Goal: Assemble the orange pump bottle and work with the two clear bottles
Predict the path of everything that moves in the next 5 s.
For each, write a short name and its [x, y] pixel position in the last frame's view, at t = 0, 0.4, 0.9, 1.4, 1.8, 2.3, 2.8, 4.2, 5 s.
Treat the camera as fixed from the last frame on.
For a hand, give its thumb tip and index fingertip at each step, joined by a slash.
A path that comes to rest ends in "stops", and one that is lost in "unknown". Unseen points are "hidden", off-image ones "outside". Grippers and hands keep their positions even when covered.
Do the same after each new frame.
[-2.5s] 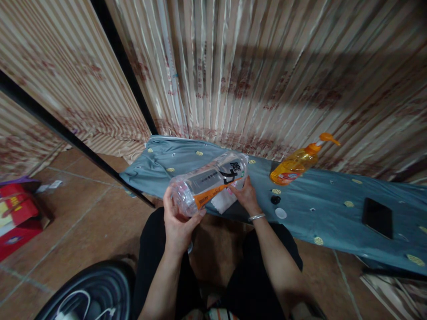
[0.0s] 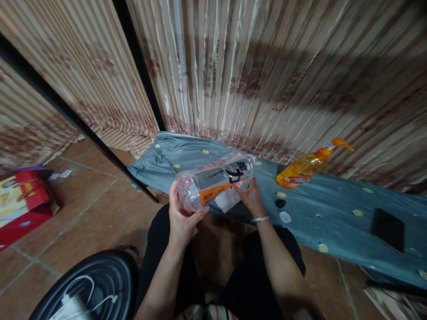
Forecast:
large clear bottle with orange and grey label: [215, 180] [211, 180] [206, 181] [204, 182] [203, 184] [203, 184] [202, 187] stops
left hand: [211, 207]/[181, 179] [208, 207]/[179, 178] [207, 201]/[185, 185] [209, 203]/[190, 189] [210, 202]/[188, 179] [208, 203]/[188, 180] [211, 204]/[190, 180] stops

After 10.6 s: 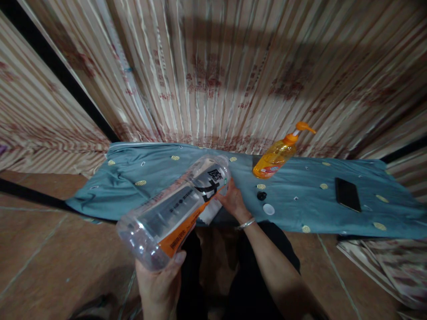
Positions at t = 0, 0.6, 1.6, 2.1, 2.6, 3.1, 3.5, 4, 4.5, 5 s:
left hand: [186, 240]/[159, 220] [187, 240]/[155, 213] [188, 241]/[152, 213] [188, 239]/[155, 214] [188, 240]/[153, 215] [189, 240]/[152, 212] [188, 240]/[152, 215] [189, 241]/[151, 212] [190, 241]/[149, 211] [188, 241]/[147, 211]

